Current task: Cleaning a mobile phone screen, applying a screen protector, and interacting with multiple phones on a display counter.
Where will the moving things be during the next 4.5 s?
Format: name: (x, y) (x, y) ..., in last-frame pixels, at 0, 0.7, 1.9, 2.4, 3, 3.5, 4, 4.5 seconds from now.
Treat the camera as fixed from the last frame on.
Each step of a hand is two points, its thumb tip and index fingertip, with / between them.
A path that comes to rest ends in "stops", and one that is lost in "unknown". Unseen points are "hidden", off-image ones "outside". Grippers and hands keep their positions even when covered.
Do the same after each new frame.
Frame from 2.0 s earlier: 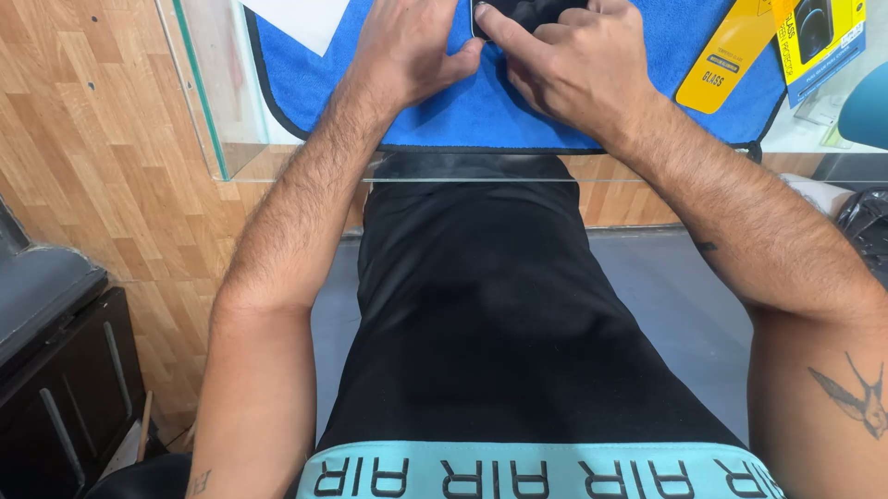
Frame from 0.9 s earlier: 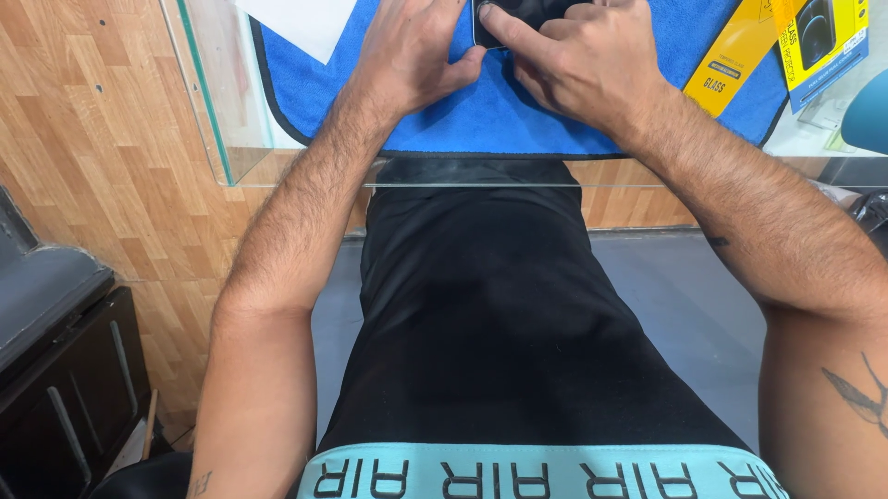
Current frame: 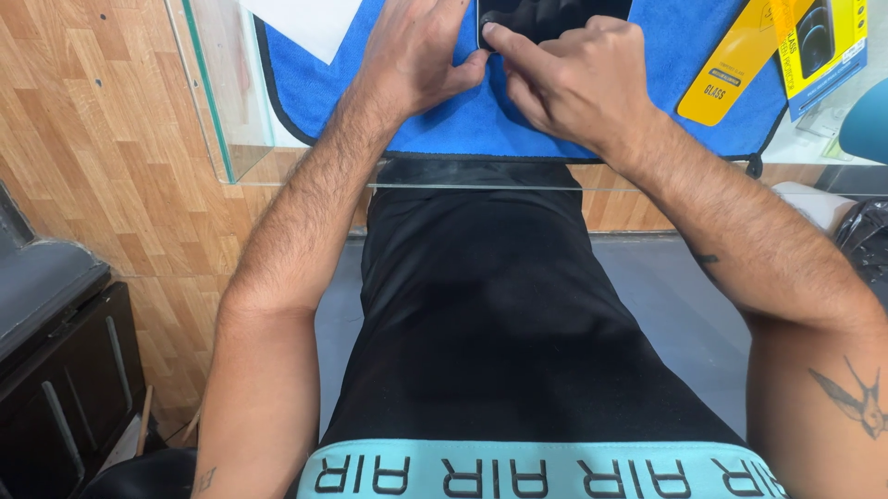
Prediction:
black-screen smartphone: (552, 12) (552, 10) (562, 13) (560, 10) (558, 18) (580, 8) (597, 2) outside
left hand: (479, 49)/(464, 14) (478, 44)/(466, 11) (492, 46)/outside (497, 44)/outside (499, 55)/outside (517, 39)/(546, 37) (532, 43)/(566, 39) (553, 57)/(581, 36)
right hand: (510, 57)/(492, 25) (497, 46)/(488, 4) (617, 55)/(607, 50) (583, 81)/(573, 69) (540, 107)/(550, 54) (650, 57)/(697, 12) (668, 53)/(715, 9) (678, 51)/(726, 6)

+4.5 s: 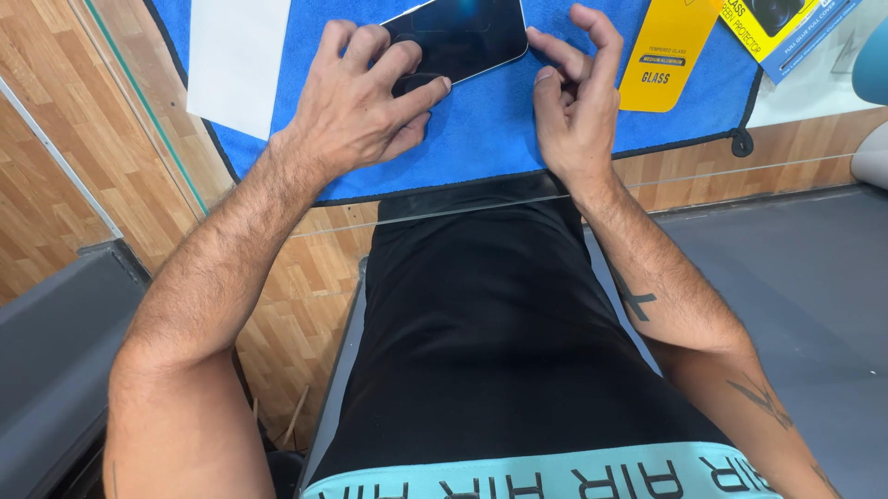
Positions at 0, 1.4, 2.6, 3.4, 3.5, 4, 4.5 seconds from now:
black-screen smartphone: (452, 40) (467, 31) (461, 31) (468, 24) (470, 30) (445, 39) (445, 39)
white protective sleeve: (236, 61) (236, 61) (236, 61) (236, 61) (236, 61) (251, 7) outside
orange GLASS backing film: (667, 49) (667, 49) (667, 49) (675, 7) outside outside hidden
yellow screen protector package: (785, 25) (785, 25) (785, 25) (785, 25) (785, 25) outside outside
left hand: (427, 101)/(442, 79) (472, 78)/(501, 56) (498, 61)/(530, 39) (468, 72)/outside (445, 72)/outside (245, 68)/(162, 12) (136, 45)/(168, 69)
right hand: (549, 67)/(573, 20) (560, 79)/(579, 26) (564, 78)/(578, 25) (657, 63)/(731, 7) (710, 57)/outside (730, 40)/outside outside

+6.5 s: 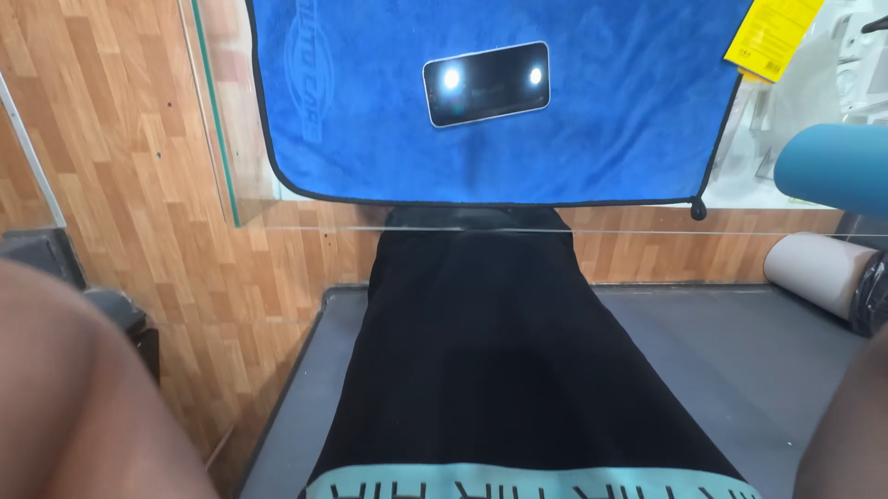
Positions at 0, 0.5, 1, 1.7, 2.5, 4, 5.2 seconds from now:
black-screen smartphone: (487, 85) (487, 85) (487, 85) (487, 85) (477, 98) (456, 91) (457, 88)
blue and gray microfiber towel: (493, 90) (493, 90) (493, 90) (493, 90) (481, 85) (434, 98) (423, 93)
left hand: (186, 144)/(176, 119) (176, 145)/(136, 96) (313, 161)/(250, 48) (453, 165)/(442, 70) (441, 144)/(444, 46) (430, 129)/(419, 35) (434, 132)/(415, 36)

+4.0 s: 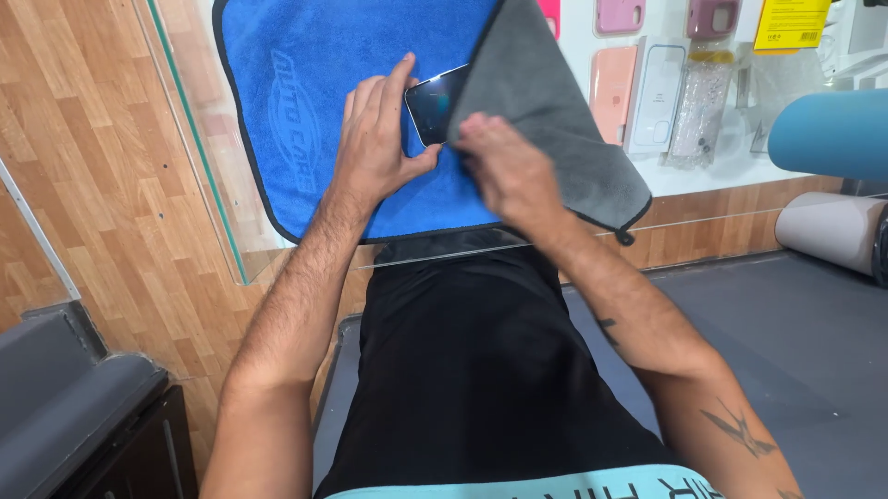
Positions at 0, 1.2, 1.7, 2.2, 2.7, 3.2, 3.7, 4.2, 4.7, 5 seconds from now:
blue and gray microfiber towel: (430, 114) (419, 110) (425, 104) (428, 109) (426, 108) (434, 110) (429, 111) (428, 115) (436, 123) (460, 106)
left hand: (430, 145)/(409, 55) (435, 147)/(404, 57) (435, 149)/(409, 60) (434, 152)/(411, 63) (436, 151)/(414, 66) (434, 151)/(416, 69) (434, 151)/(417, 67) (434, 154)/(414, 65) (431, 153)/(419, 82) (426, 157)/(418, 80)
right hand: (475, 153)/(465, 130) (493, 111)/(480, 90) (477, 98)/(474, 65) (465, 136)/(454, 107) (520, 110)/(508, 90) (496, 84)/(493, 54) (464, 128)/(457, 96) (501, 141)/(488, 115) (622, 88)/(615, 84) outside

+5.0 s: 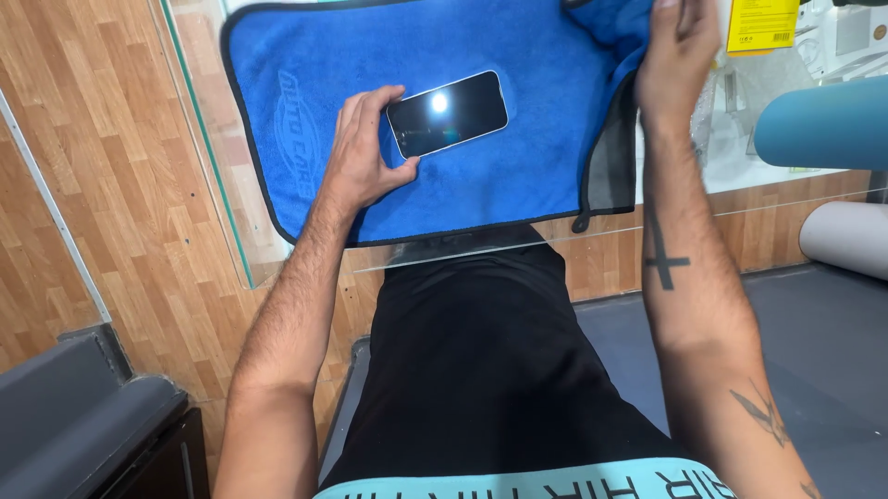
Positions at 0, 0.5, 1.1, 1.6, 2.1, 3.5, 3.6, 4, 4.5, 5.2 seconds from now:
black-screen smartphone: (447, 115) (444, 112) (443, 119) (443, 118) (446, 112) (425, 108) (433, 107) (426, 107) (422, 113) (444, 107)
blue and gray microfiber towel: (444, 114) (447, 116) (447, 116) (447, 116) (447, 116) (413, 120) (414, 119) (411, 117) (414, 125) (422, 130)
left hand: (414, 161)/(402, 90) (413, 157)/(395, 82) (416, 160)/(398, 95) (414, 160)/(404, 105) (416, 158)/(405, 105) (409, 152)/(380, 80) (410, 151)/(380, 82) (410, 154)/(386, 94) (413, 155)/(387, 100) (414, 155)/(390, 93)
right hand: outside (484, 129)/(499, 160) (461, 138)/(482, 162) (450, 141)/(469, 167) (437, 210)/(450, 240) (424, 163)/(412, 147) (445, 156)/(433, 141) (432, 153)/(423, 140) (430, 145)/(422, 131) (524, 78)/(523, 70)

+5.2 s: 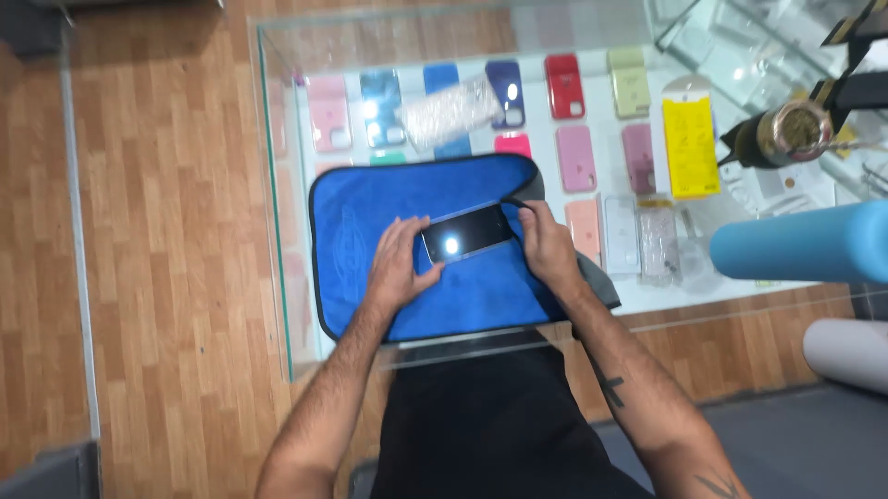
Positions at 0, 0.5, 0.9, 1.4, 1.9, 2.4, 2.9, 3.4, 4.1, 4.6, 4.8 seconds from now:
black-screen smartphone: (466, 233) (470, 238) (469, 234) (459, 240) (458, 238) (449, 243) (463, 236) (461, 237) (439, 244) (466, 237) (466, 237)
blue and gray microfiber towel: (447, 249) (468, 247) (450, 246) (441, 244) (441, 240) (437, 245) (441, 242) (441, 243) (432, 245) (452, 241) (453, 241)
left hand: (442, 267)/(427, 223) (443, 271)/(429, 209) (443, 270)/(427, 208) (441, 262)/(414, 204) (442, 263)/(421, 210) (442, 268)/(426, 214) (442, 268)/(424, 215) (441, 269)/(419, 214) (441, 270)/(423, 215) (442, 268)/(429, 230) (441, 269)/(428, 230)
right hand: (524, 214)/(523, 208) (648, 165)/(641, 159) (586, 184)/(568, 184) (488, 233)/(487, 212) (474, 228)/(471, 210) (461, 252)/(457, 232) (513, 223)/(511, 214) (486, 228)/(479, 209) (451, 255)/(450, 231) (593, 193)/(583, 206) (612, 186)/(592, 184)

